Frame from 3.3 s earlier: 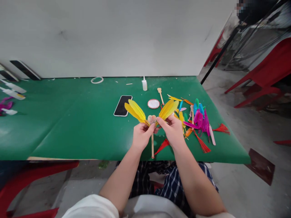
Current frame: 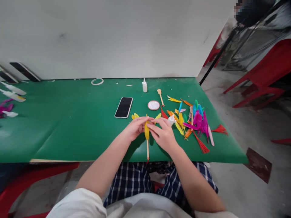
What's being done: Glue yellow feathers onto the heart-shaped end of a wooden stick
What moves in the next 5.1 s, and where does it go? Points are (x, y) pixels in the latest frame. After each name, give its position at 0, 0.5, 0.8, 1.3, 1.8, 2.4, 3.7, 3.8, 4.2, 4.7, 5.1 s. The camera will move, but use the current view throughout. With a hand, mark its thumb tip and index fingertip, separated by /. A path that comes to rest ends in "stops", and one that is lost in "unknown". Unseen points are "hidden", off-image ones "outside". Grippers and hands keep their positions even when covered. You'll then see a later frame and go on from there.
golden yellow feather: (147, 129) (141, 121) (144, 123) (146, 123) (148, 128) (150, 131) (150, 131) (150, 131) (150, 131) (148, 133) (148, 133)
white glue bottle with yellow label: (171, 121) (172, 119) (200, 100) (171, 114) (175, 110) (169, 115) (173, 113) (173, 113) (174, 112) (172, 115) (169, 115)
left hand: (149, 118)/(153, 120) (145, 115)/(149, 116) (148, 116)/(151, 117) (152, 121)/(154, 122) (153, 123)/(156, 124) (156, 128)/(158, 131) stops
right hand: (154, 126)/(148, 124) (168, 121)/(173, 112) (201, 103)/(215, 89) (172, 108)/(176, 110) (177, 106)/(176, 108) (166, 108)/(169, 113) (165, 112)/(170, 111) (166, 112)/(171, 111) (167, 111)/(172, 108) (179, 104)/(172, 112) (176, 104)/(172, 113)

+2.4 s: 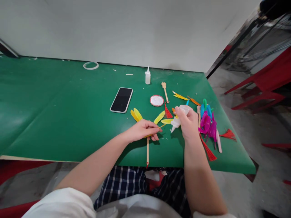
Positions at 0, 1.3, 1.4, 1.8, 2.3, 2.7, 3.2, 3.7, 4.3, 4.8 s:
white glue bottle with yellow label: (180, 117) (189, 115) (189, 115) (188, 114) (183, 117) (179, 116) stops
right hand: (176, 107)/(179, 113) (176, 112)/(183, 112) (176, 111)/(184, 111) (177, 110)/(184, 108) (194, 104)/(182, 112) (189, 103)/(181, 114) stops

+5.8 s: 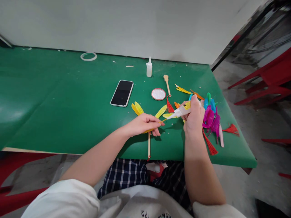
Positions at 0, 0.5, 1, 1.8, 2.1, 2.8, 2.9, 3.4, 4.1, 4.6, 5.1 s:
golden yellow feather: (151, 129) (151, 129) (151, 129) (151, 129) (151, 129) (155, 126) (150, 119) (141, 111) (160, 114) (183, 106) (167, 120)
white glue bottle with yellow label: (184, 109) (185, 109) (186, 112) (188, 111) (187, 110) (194, 99) (198, 95) (182, 101) (179, 100) stops
left hand: (162, 124)/(164, 127) (161, 124)/(164, 126) (162, 123)/(164, 126) (162, 123)/(164, 125) (162, 124)/(164, 126) (162, 126)/(165, 126) (159, 121)/(162, 120) (149, 108)/(151, 103) (151, 119)/(166, 118) (152, 124)/(145, 128) (150, 128)/(148, 131)
right hand: (196, 95)/(185, 106) (199, 95)/(186, 105) (186, 104)/(181, 109) (186, 103)/(184, 109) (189, 100)/(184, 109) (203, 94)/(196, 98) (203, 96)/(200, 95) (176, 104)/(180, 98) (172, 108)/(169, 111) (184, 102)/(181, 105) (167, 114)/(168, 119)

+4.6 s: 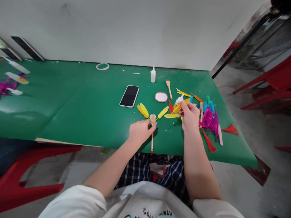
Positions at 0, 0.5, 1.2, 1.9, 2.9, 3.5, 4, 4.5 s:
wooden heart-tipped stick with yellow feathers and red tassel: (153, 125) (152, 125) (149, 121) (141, 107) (136, 111) stops
golden yellow feather: (181, 105) (167, 117) (168, 119) (173, 80) (152, 96) stops
left hand: (155, 121)/(149, 125) (153, 125)/(151, 128) (151, 123)/(151, 125) (144, 107)/(144, 100) (139, 109)/(139, 99) (138, 109)/(139, 98) (139, 110)/(139, 99) (138, 106)/(140, 105)
right hand: (181, 101)/(180, 104) (167, 112)/(169, 117) (167, 113)/(166, 116) (178, 77)/(174, 78) (154, 92)/(153, 95) (153, 92)/(153, 95) (153, 93)/(153, 96) (151, 94)/(152, 95)

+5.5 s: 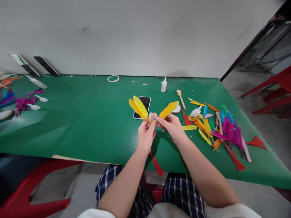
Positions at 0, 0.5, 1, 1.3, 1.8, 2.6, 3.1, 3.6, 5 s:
left hand: (156, 120)/(155, 122) (157, 120)/(156, 120) (156, 120)/(155, 122) (156, 120)/(155, 122) (156, 120)/(156, 119) (158, 121)/(158, 120) (158, 122)/(157, 120) (159, 123)/(149, 113) (160, 124)/(155, 115)
right hand: (156, 118)/(158, 119) (158, 117)/(158, 118) (157, 118)/(157, 119) (157, 118)/(157, 119) (158, 117)/(158, 118) (165, 112)/(163, 115) stops

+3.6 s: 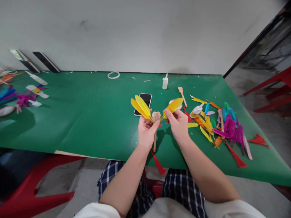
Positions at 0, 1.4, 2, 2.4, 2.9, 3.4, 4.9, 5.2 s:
golden yellow feather: (173, 107) (173, 107) (169, 104) (169, 105) (169, 105) (165, 98) (171, 108) (171, 108)
left hand: (160, 120)/(150, 109) (162, 121)/(156, 112) (158, 118)/(152, 111) (159, 119)/(152, 111) (159, 119)/(149, 109) (161, 121)/(155, 111) (156, 119)/(155, 118) (157, 119)/(156, 120)
right hand: (166, 110)/(164, 111) (166, 110)/(165, 112) (159, 115)/(160, 114) (159, 116)/(159, 115) (157, 117)/(158, 116) (159, 115)/(160, 113) (157, 117)/(158, 115) (157, 117)/(158, 115)

